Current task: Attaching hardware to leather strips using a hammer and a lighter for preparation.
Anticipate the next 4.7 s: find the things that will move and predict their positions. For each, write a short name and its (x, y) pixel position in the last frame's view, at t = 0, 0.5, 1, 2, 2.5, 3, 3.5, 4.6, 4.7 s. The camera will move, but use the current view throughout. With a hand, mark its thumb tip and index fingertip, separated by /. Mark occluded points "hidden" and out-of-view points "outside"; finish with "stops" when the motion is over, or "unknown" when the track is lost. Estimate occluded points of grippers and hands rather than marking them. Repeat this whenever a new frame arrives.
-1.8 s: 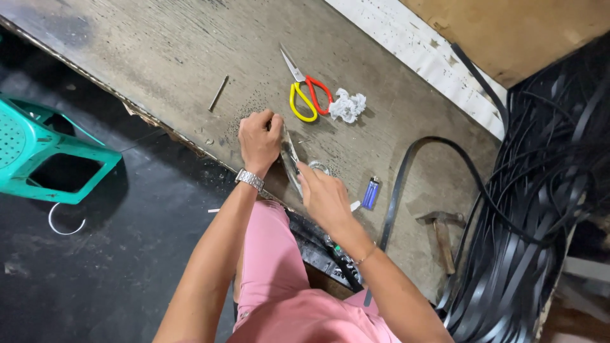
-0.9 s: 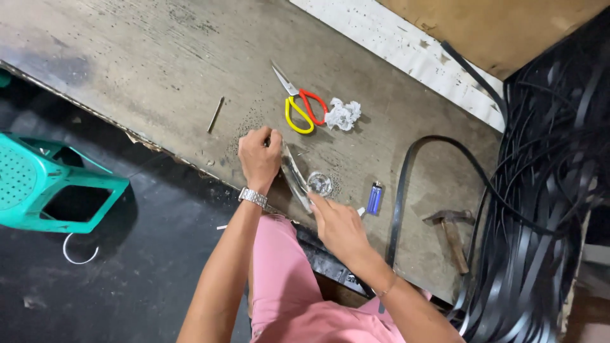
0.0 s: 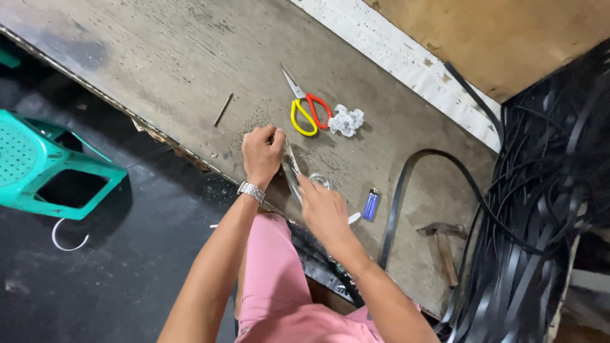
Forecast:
thin metal hole punch with white wrapped grip: (295, 167) (301, 184) (295, 165) (297, 171) (299, 181) (300, 180) (296, 171) (364, 254) (361, 252)
left hand: (279, 129)/(273, 145) (278, 129)/(273, 144) (279, 129)/(274, 144) (281, 132)/(277, 145) (279, 131)/(274, 145) (279, 131)/(273, 144) (280, 132)/(273, 145) (356, 257)/(359, 253) (355, 261)/(361, 255)
right hand: (300, 190)/(298, 177) (307, 207)/(306, 194) (298, 180)/(293, 179) (305, 196)/(300, 184) (310, 207)/(301, 194) (304, 196)/(300, 192) (297, 181)/(295, 181) (379, 255)/(356, 251) (372, 256)/(357, 249)

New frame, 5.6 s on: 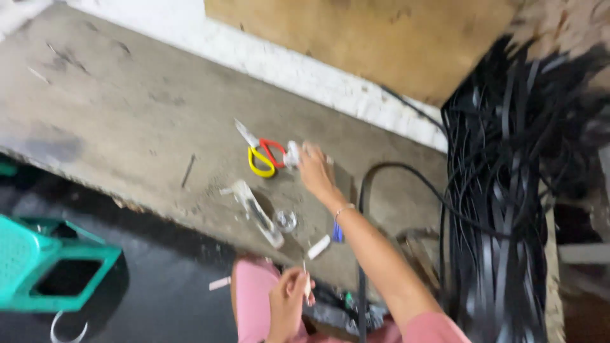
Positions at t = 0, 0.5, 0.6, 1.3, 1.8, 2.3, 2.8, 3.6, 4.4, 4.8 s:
thin metal hole punch with white wrapped grip: (307, 281) (320, 262) (334, 269) (365, 296) (363, 295) (363, 297) (363, 289) (368, 293) (338, 285) (311, 280)
crumpled white tissue: (293, 154) (342, 237) (350, 248) (385, 288) (376, 291) (369, 285) (373, 276) (397, 286) (360, 265) (293, 195)
left hand: (305, 278)/(309, 274) (317, 266)/(321, 262) (330, 272)/(335, 271) (363, 309)/(362, 302) (363, 305)/(362, 302) (362, 301)/(360, 297) (363, 294)/(361, 288) (365, 295)/(369, 293) (338, 287)/(341, 282) (311, 290)/(313, 284)
right hand: (301, 165)/(296, 146) (344, 249)/(344, 232) (345, 263)/(342, 251) (377, 293)/(381, 276) (373, 299)/(367, 285) (363, 292)/(360, 286) (371, 284)/(368, 271) (397, 292)/(397, 276) (367, 273)/(365, 251) (304, 200)/(305, 182)

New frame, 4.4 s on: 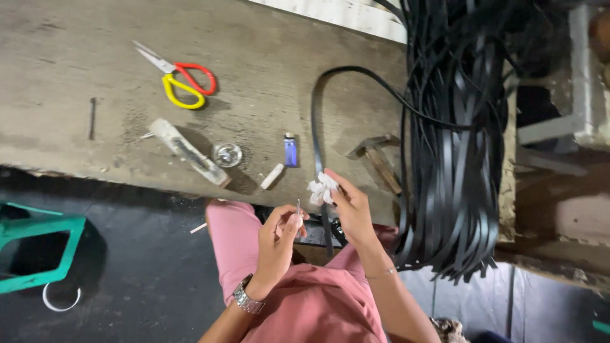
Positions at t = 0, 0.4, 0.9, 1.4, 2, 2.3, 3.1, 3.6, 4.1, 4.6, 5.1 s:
thin metal hole punch with white wrapped grip: (298, 216) (271, 216) (295, 217) (300, 196) (301, 157) (310, 161) (316, 152) (317, 154) (318, 154) (320, 155) (325, 163)
crumpled white tissue: (322, 190) (234, 126) (235, 115) stops
long black leather strip with punched holes: (317, 90) (317, 90) (317, 90) (323, 93) (332, 89) (333, 88) (337, 87) stops
left hand: (298, 220)/(302, 212) (273, 226)/(274, 219) (287, 218)/(303, 208) (305, 204)/(307, 196) (306, 171)/(299, 150) (313, 171)/(309, 154) (314, 156)/(316, 144) (321, 156)/(315, 146) (318, 156)/(313, 145) (321, 158)/(317, 147) (328, 167)/(326, 157)
right hand: (332, 195)/(327, 173) (249, 129)/(247, 105) (336, 195)/(330, 188) (317, 206)/(320, 177) (312, 199)/(320, 166) (312, 200)/(320, 166) (312, 199)/(320, 166) (313, 199)/(323, 164) (313, 201)/(323, 167) (313, 201)/(322, 167) (368, 171)/(381, 153)

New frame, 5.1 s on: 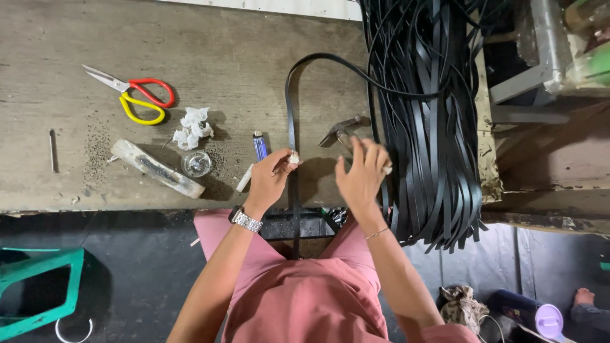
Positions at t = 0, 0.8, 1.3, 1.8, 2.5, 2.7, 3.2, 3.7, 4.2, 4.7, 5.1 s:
thin metal hole punch with white wrapped grip: (294, 158) (297, 161) (295, 160) (285, 150) (283, 149) (284, 150) (291, 158) (293, 158) (293, 158) (291, 156) (280, 143)
claw hammer with wooden handle: (347, 140) (323, 160) (347, 139) (343, 144) (343, 144) (343, 144) (339, 141) (317, 162) (329, 151) (348, 136) (348, 136)
left hand: (297, 161)/(294, 152) (299, 163)/(297, 157) (297, 162)/(295, 153) (288, 153)/(282, 143) (286, 150)/(280, 141) (282, 152)/(280, 144) (295, 160)/(295, 152) (293, 160)/(293, 148) (295, 161)/(294, 149) (295, 159)/(292, 149) (280, 146)/(268, 134)
right hand: (342, 157)/(350, 137) (317, 178)/(327, 162) (344, 148)/(357, 137) (289, 180)/(296, 156) (290, 186)/(297, 162) (290, 186)/(295, 162) (337, 155)/(352, 145) (313, 179)/(326, 166) (327, 166)/(335, 158) (293, 174)/(303, 157) (288, 182)/(291, 153)

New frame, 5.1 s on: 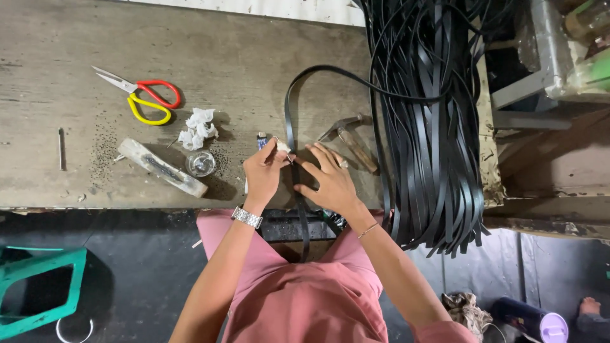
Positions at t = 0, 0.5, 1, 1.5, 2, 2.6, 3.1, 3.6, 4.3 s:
thin metal hole punch with white wrapped grip: (284, 149) (288, 152) (294, 157) (293, 160) (294, 160) (282, 150) (286, 150) (288, 151) (293, 153)
claw hammer with wooden handle: (352, 141) (352, 141) (349, 138) (331, 159) (342, 137) stops
left hand: (284, 151)/(273, 140) (294, 156)/(287, 142) (295, 161)/(296, 151) (295, 162)/(295, 151) (294, 162)/(297, 154) (279, 153)/(271, 141) (285, 153)/(276, 141) (289, 154)/(282, 142) (296, 156)/(293, 147)
right hand: (291, 187)/(295, 158) (291, 187)/(297, 160) (347, 149)/(357, 144) (325, 175)/(334, 165) (342, 147)/(349, 133) (289, 187)/(295, 155) (287, 188)/(297, 158) (289, 188)/(297, 156) (304, 168)/(311, 157)

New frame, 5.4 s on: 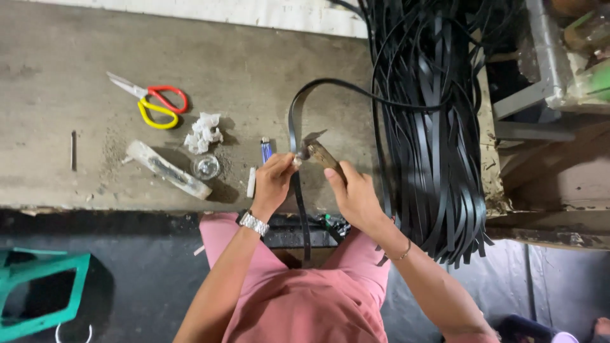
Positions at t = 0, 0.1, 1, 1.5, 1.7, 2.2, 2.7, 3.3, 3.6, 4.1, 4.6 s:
thin metal hole punch with white wrapped grip: (296, 162) (296, 161) (275, 169) (261, 218) (265, 217) (291, 217) (274, 182) (287, 161) (288, 161) (289, 161) (297, 166)
claw hammer with wooden handle: (324, 158) (336, 151) (351, 146) stops
long black leather strip with punched holes: (293, 103) (293, 103) (294, 105) (288, 103) (288, 103) (279, 107) (294, 110) stops
left hand: (294, 163)/(294, 151) (295, 164)/(296, 152) (277, 169)/(270, 159) (259, 222)/(261, 210) (265, 221)/(268, 210) (293, 224)/(293, 213) (274, 181)/(270, 168) (285, 164)/(277, 153) (285, 165)/(276, 153) (288, 164)/(280, 153) (301, 170)/(298, 160)
right hand: (327, 173)/(334, 179) (335, 166)/(344, 165) (302, 182)/(308, 158) (315, 202)/(305, 180) (343, 230)/(344, 236) (282, 173)/(278, 147) (289, 201)/(294, 169) (291, 202)/(296, 165) (291, 202)/(297, 165) (290, 201)/(295, 165) (291, 203)/(300, 170)

